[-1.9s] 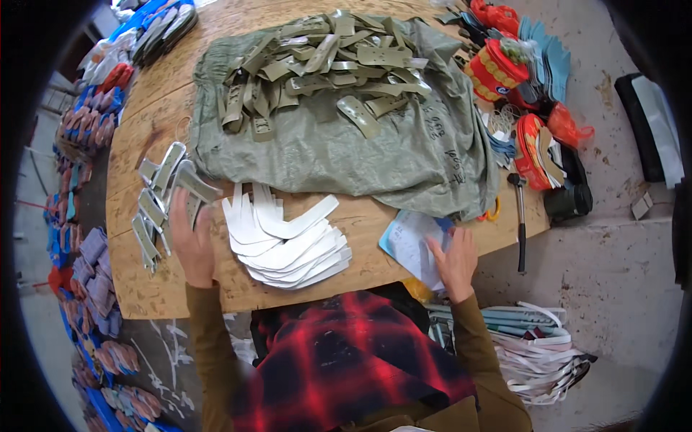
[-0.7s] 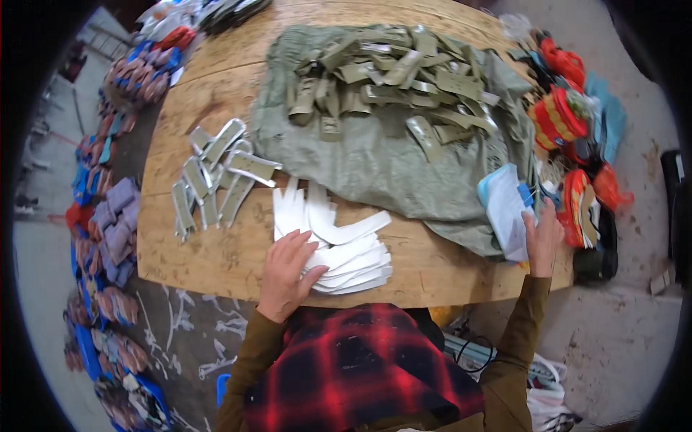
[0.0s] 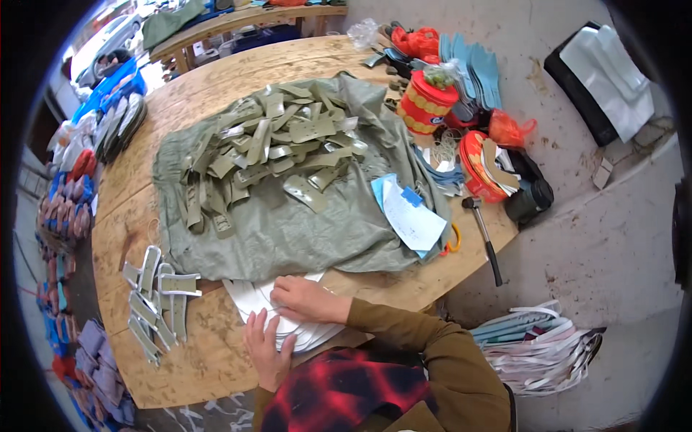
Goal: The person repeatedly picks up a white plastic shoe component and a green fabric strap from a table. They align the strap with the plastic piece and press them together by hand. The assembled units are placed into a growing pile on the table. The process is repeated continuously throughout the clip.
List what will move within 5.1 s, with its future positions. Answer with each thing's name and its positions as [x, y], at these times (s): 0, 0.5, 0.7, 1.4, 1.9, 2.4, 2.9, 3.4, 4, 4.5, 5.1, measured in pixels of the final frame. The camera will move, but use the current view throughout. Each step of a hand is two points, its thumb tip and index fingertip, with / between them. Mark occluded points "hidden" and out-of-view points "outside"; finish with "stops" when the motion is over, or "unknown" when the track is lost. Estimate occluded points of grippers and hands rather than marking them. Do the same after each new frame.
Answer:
paper pad with blue clip: [410, 216] [412, 212] [426, 197] [417, 183] stops
white V-shaped plastic piece: [280, 303] [280, 303] [280, 303] [280, 303] [280, 303] [297, 298] [281, 296] [252, 304] [261, 310] [257, 308] [276, 295]
olive green strap: [305, 193] [305, 193] [305, 193] [305, 193] [305, 193] [305, 193] [305, 193] [288, 208] [314, 222] [338, 222] [323, 227]
left hand: [291, 337]/[275, 319] [290, 320]/[277, 302] [291, 324]/[281, 307] [295, 325]/[286, 307] [284, 327]/[274, 312] [287, 322]/[282, 311] [254, 287]/[267, 280] [232, 301]/[249, 291] [244, 310]/[254, 293] [246, 304]/[261, 290] [271, 280]/[284, 265]
right hand: [283, 309]/[281, 301] [383, 206]/[394, 192] [427, 178]/[431, 185] [334, 247]/[331, 232] [288, 304]/[288, 297] [295, 290]/[296, 288] [293, 262]/[293, 248] [304, 217]/[307, 209] [316, 229]/[324, 223] [331, 226]/[333, 227] [319, 235]/[322, 230]

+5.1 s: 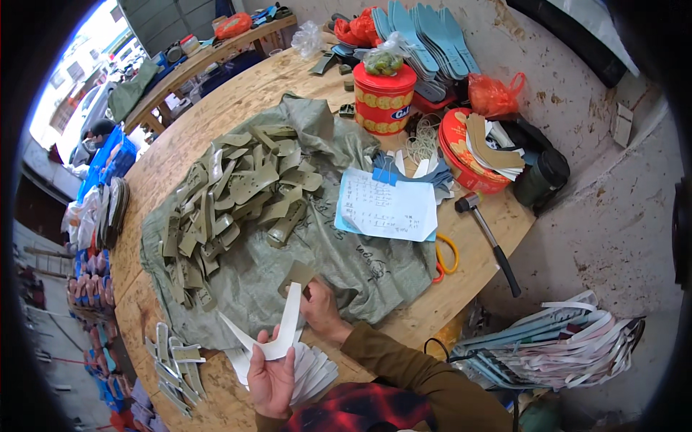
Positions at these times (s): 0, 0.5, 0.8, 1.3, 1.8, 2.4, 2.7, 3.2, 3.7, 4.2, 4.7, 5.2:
white V-shaped plastic piece: [272, 349] [271, 350] [265, 355] [245, 375] [267, 378] [275, 381] [268, 383] [263, 386] [274, 384] [273, 381] [272, 382] [276, 388]
olive green strap: [297, 279] [295, 279] [296, 277] [280, 300] [237, 396] [249, 397] [252, 397] [251, 424] [252, 411] [251, 415] [256, 414] [251, 413]
left hand: [250, 348]/[259, 332] [250, 349]/[257, 332] [242, 356]/[251, 339] [218, 383]/[226, 365] [234, 391]/[247, 371] [239, 391]/[255, 372] [238, 396]/[252, 375] [236, 408]/[239, 404] [257, 418]/[235, 402] [248, 416]/[239, 409] [232, 405]/[236, 385] [236, 425]/[237, 420]
right hand: [291, 290]/[296, 283] [292, 290]/[295, 283] [292, 288]/[296, 283] [282, 305]/[283, 301] [253, 398]/[241, 386] [265, 397]/[252, 388] [267, 398]/[251, 391] [277, 412]/[258, 408] [284, 395]/[263, 393] [288, 395]/[270, 394] [287, 400]/[268, 399] [290, 396]/[274, 394]

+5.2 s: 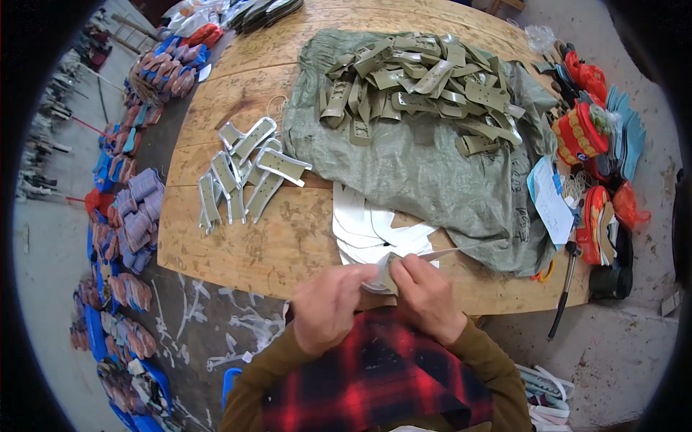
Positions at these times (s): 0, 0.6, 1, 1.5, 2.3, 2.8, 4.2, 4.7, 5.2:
white V-shaped plastic piece: [387, 264] [393, 256] [388, 259] [386, 259] [374, 267] [345, 245] [374, 253] stops
olive green strap: [387, 274] [398, 276] [397, 284] [391, 285] [389, 300] [432, 285] [414, 249] [412, 250] [413, 259]
left hand: [356, 278]/[359, 272] [355, 251]/[345, 218] [361, 252]/[363, 249] [351, 253]/[353, 246] [363, 263]/[376, 264] [330, 236]/[341, 233] [365, 245]/[391, 238] [363, 246]/[391, 240] [362, 248]/[390, 244]
right hand: [402, 281]/[395, 268] [413, 284]/[406, 270] [411, 288]/[403, 274] [403, 288]/[397, 273] [395, 299]/[393, 282] [413, 290]/[420, 275] [400, 262]/[398, 245] [397, 261]/[393, 241] [395, 266]/[400, 246]

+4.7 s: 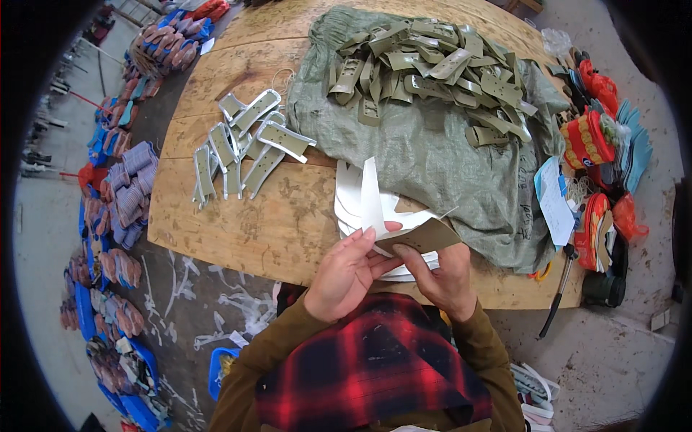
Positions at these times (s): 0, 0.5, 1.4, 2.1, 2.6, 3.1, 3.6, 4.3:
white V-shaped plastic piece: [379, 239] [381, 238] [391, 250] [394, 254] [381, 251] [387, 246] [389, 241] [379, 258]
olive green strap: [419, 238] [420, 247] [398, 275] [398, 266] [385, 267] [383, 259] [381, 252] [391, 251]
left hand: [367, 229]/[397, 225] [367, 232]/[396, 229] [372, 262]/[380, 251] [380, 271]/[389, 260] [344, 243]/[365, 247] [358, 250]/[375, 238] [366, 250]/[379, 232] [387, 213]/[382, 235]
right hand: [404, 248]/[402, 226] [400, 253]/[408, 232] [405, 277]/[404, 259] [403, 272]/[403, 256] [397, 274]/[396, 258] [394, 268]/[398, 262] [391, 261]/[394, 254] [379, 274]/[378, 247]

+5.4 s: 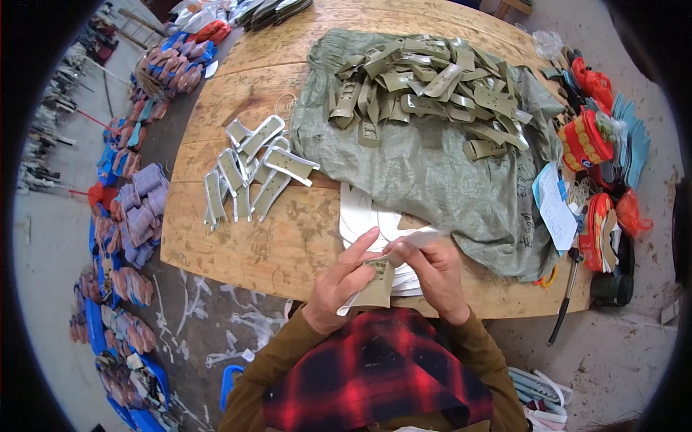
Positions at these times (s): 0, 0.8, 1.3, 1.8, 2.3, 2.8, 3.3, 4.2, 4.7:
white V-shaped plastic piece: [384, 262] [391, 262] [402, 260] [392, 284] [382, 264] [400, 278] [397, 266] [409, 279] [390, 268]
olive green strap: [375, 284] [390, 273] [399, 263] [391, 284] [378, 264] [400, 277] [397, 265] [410, 277] [390, 270]
left hand: [381, 287]/[370, 269] [381, 268]/[379, 264] [382, 263]/[382, 252] [397, 290]/[402, 277] [365, 220]/[375, 237] [386, 258]/[389, 261] [374, 243]/[382, 250] [407, 277]/[412, 281] [372, 248]/[398, 289]
right hand: [400, 250]/[390, 245] [414, 258]/[400, 249] [449, 249]/[423, 245] [411, 251]/[407, 261] [381, 261]/[388, 271] [414, 278]/[411, 265] [423, 255]/[423, 249] [428, 228]/[416, 234] [424, 237]/[408, 232]

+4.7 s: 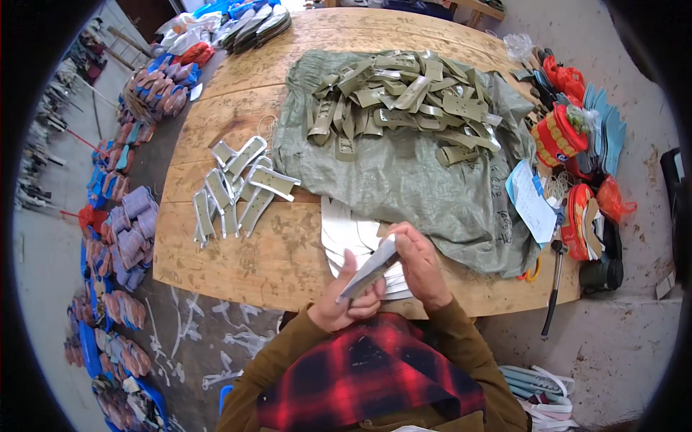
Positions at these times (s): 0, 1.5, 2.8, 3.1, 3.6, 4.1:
white V-shaped plastic piece: [370, 270] [246, 165] [246, 157] stops
olive green strap: [370, 271] [246, 165] [246, 157] stops
white V-shaped plastic piece: hidden [375, 242] [365, 243] [361, 245] [354, 251] [346, 250]
olive green strap: [457, 154] [457, 154] [457, 154] [457, 154] [454, 183] [451, 181]
left hand: [351, 253]/[379, 289] [262, 192]/[237, 168] [371, 252]/[383, 246] [352, 231]/[367, 231] [346, 243]/[360, 233] [333, 238]/[352, 226]
right hand: [400, 239]/[385, 236] [380, 247]/[383, 233] [385, 255]/[383, 246] [453, 161]/[457, 144] [471, 177]/[471, 172] [441, 169]/[457, 149]

